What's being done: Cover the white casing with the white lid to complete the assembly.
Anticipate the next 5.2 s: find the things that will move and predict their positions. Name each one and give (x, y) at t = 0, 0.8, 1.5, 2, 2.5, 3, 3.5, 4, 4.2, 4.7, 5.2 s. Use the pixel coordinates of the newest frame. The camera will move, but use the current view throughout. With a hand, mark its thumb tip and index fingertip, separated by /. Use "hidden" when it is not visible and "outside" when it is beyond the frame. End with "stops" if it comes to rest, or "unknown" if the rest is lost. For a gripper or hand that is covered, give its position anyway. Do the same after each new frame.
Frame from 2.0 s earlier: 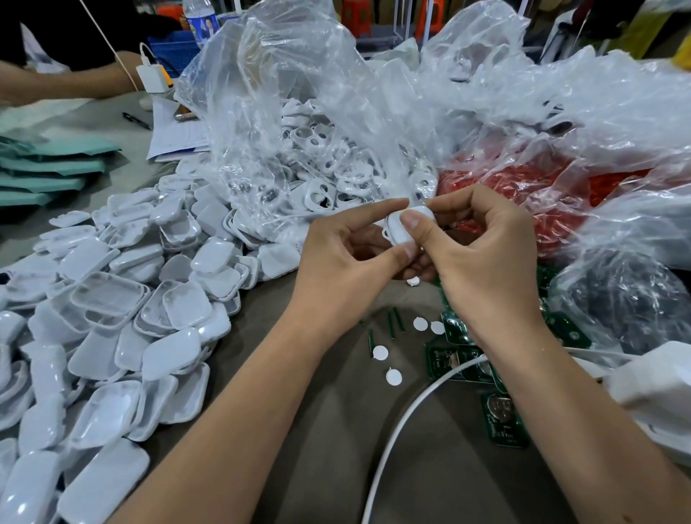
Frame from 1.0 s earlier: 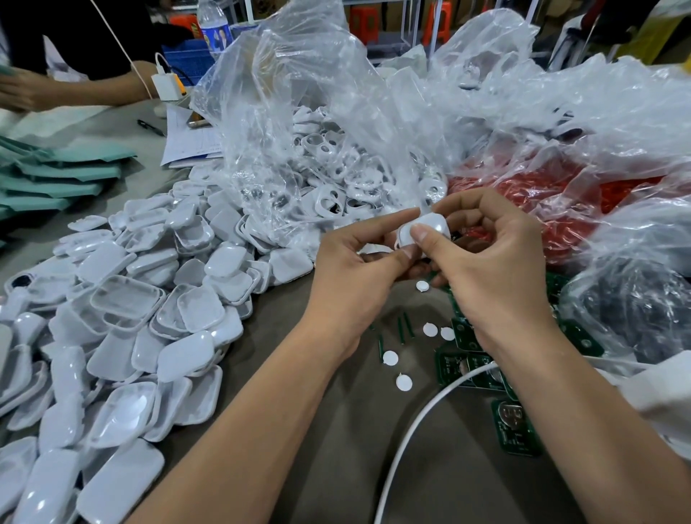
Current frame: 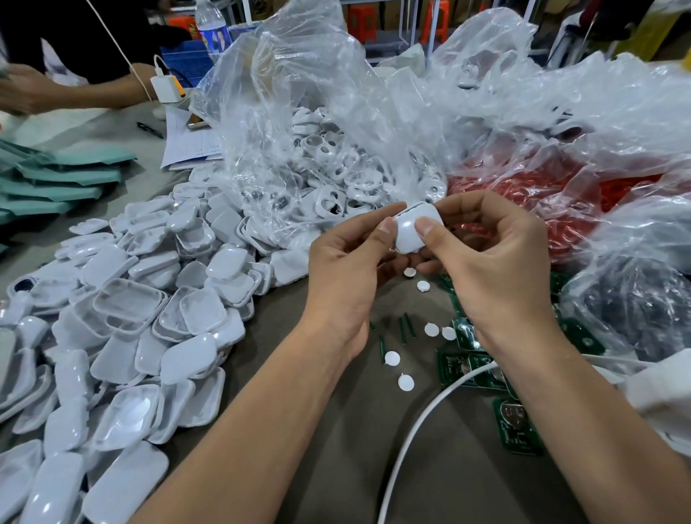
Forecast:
white casing with red-rimmed black face: (415, 212) hidden hidden hidden hidden hidden hidden (408, 235) (406, 238) (408, 244) (409, 244)
white lid: (416, 227) (416, 229) (411, 231) (410, 237) (409, 238) (409, 236) (403, 240) hidden hidden hidden hidden
left hand: (393, 227)/(407, 213) (397, 230)/(408, 214) (412, 245)/(416, 219) (407, 249)/(412, 226) (406, 254)/(410, 228) (403, 255)/(408, 225) (389, 236)/(397, 223) (389, 214)/(401, 225) (389, 216)/(395, 236) (392, 219)/(397, 246) (392, 214)/(391, 253)
right hand: (419, 218)/(433, 214) (422, 220)/(442, 218) (421, 221)/(425, 219) (417, 229)/(422, 225) (415, 235)/(418, 229) (412, 234)/(420, 229) (407, 232)/(413, 223) (422, 228)/(401, 256) (427, 210)/(404, 244) (423, 214)/(416, 249) (421, 218)/(398, 238)

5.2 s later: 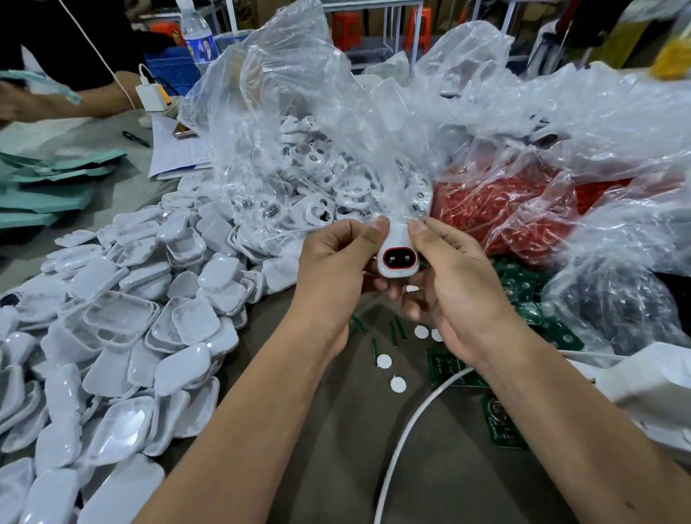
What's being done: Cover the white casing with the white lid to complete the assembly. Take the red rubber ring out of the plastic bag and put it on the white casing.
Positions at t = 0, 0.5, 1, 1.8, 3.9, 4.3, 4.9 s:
white casing with red-rimmed black face: (397, 250) (404, 244) (408, 237) (413, 244) hidden hidden hidden
left hand: (380, 221)/(381, 258) (382, 217)/(399, 250) (389, 215)/(403, 241) (397, 234)/(403, 256) (449, 134)/(438, 122) (459, 141)/(445, 123) (377, 100)/(407, 89)
right hand: (408, 224)/(387, 245) (414, 214)/(402, 242) (425, 206)/(416, 240) (424, 213)/(420, 246) (475, 79)/(476, 74) (506, 81)/(491, 88) outside

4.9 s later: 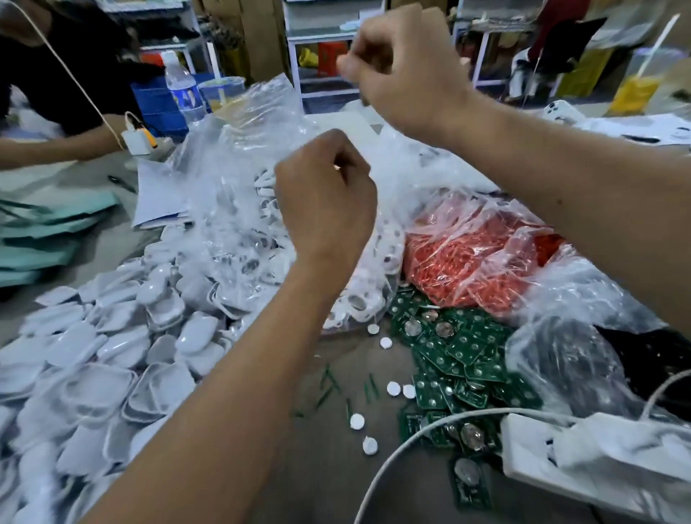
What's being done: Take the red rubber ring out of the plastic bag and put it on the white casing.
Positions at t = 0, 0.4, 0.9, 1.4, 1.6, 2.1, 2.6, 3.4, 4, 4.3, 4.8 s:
white casing with holes: hidden hidden hidden (495, 277) (513, 276) (509, 270) (507, 269) (503, 268) (490, 269) (414, 282) (299, 302)
left hand: (340, 181)/(368, 168) (224, 259)/(251, 233) (324, 204)/(335, 223) (482, 280)/(486, 276) (496, 288)/(519, 270) (496, 297)/(523, 266) (503, 302)/(523, 311) (498, 291)/(524, 282) (481, 286)/(511, 282) (465, 278)/(490, 275) (305, 317)/(318, 308)
right hand: (346, 55)/(361, 83) (307, 282)/(308, 283) (347, 231)/(349, 243) (650, 363)/(640, 351) (617, 377)/(627, 359) (625, 270)/(605, 300) (508, 272)/(539, 256) (546, 236)/(579, 226) (519, 228)/(546, 234) (490, 196)/(533, 213) (320, 259)/(336, 272)

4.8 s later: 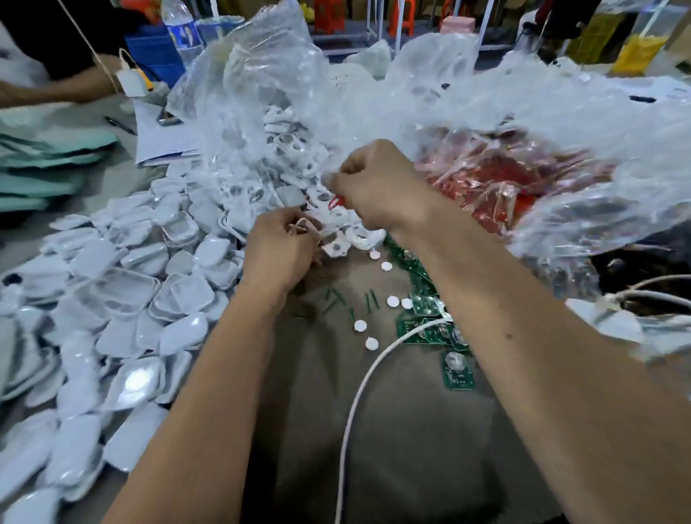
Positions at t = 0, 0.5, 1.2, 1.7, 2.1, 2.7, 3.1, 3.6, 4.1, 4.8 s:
white casing with holes: (306, 227) (324, 232) (300, 226) (319, 229) (319, 227) (324, 228) (329, 231) (320, 230) (329, 229) (334, 239)
red rubber ring: (336, 202) (327, 276) (346, 244) (361, 218) (355, 219) (361, 220) (363, 228) (348, 233) (355, 230) (367, 217)
black oval lens piece: hidden (378, 238) (354, 260) (361, 254) (367, 250) (377, 243) (380, 248) hidden hidden hidden
left hand: (310, 242)/(323, 232) (324, 234)/(340, 230) (296, 207)/(313, 214) (348, 219)/(329, 221) (344, 219)/(347, 214) (349, 230)/(351, 224) (350, 232)/(353, 224) (341, 231)/(343, 225) (342, 233)/(353, 226) (353, 227)/(330, 221)
right hand: (327, 182)/(342, 195) (369, 244)/(353, 231) (322, 263)/(330, 267) (363, 217)/(357, 228) (367, 212)/(361, 226) (368, 214)/(359, 229) (368, 219)/(354, 232) (352, 228)/(352, 235) (361, 228)/(356, 237) (374, 211)/(377, 212)

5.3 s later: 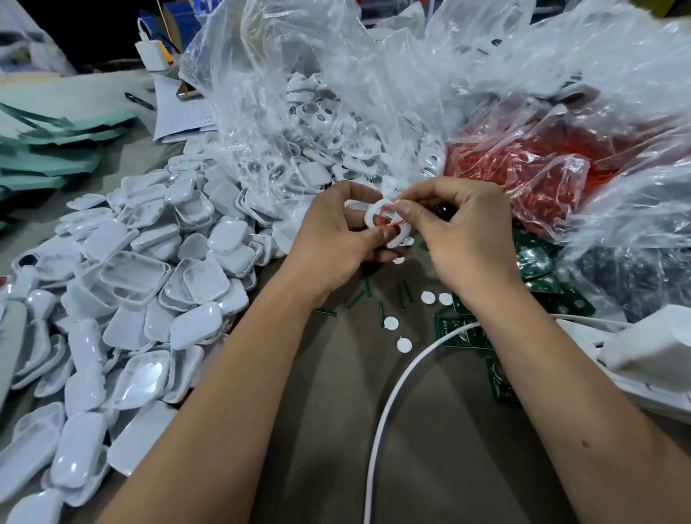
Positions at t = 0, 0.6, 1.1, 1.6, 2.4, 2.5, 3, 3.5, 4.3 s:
left hand: (388, 231)/(378, 207) (395, 237)/(391, 217) (386, 221)/(382, 203) (399, 230)/(385, 205) (402, 238)/(388, 208) (402, 239)/(388, 210) (388, 209)/(389, 204) (391, 213)/(389, 204) (397, 221)/(392, 203)

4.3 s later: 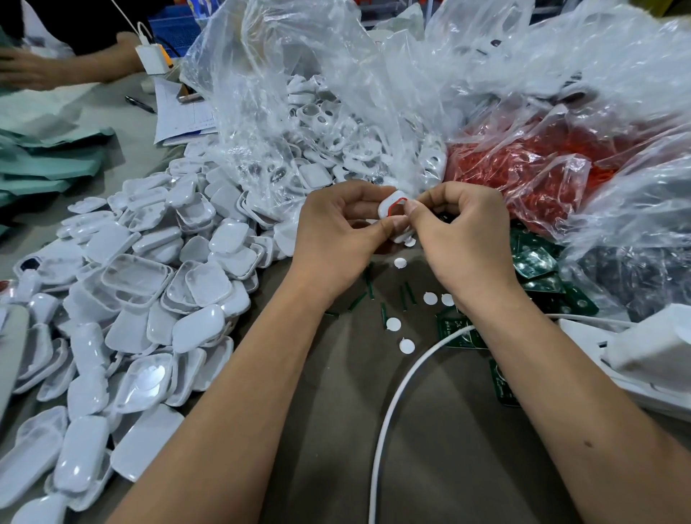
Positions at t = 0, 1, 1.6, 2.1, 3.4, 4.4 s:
white casing with holes: (396, 214) (394, 219) (385, 219) (380, 225) stops
red rubber ring: (398, 208) (394, 214) (389, 197) (379, 205) stops
black oval lens piece: (447, 217) hidden hidden (425, 215) (418, 210) hidden
left hand: (399, 222)/(394, 204) (386, 215)/(393, 198) (381, 195)/(382, 195) (372, 198)/(380, 205) (371, 197)/(378, 196) (371, 199)/(374, 197)
right hand: (409, 198)/(407, 211) (401, 212)/(398, 206) (392, 195)/(399, 199) (386, 210)/(388, 212) stops

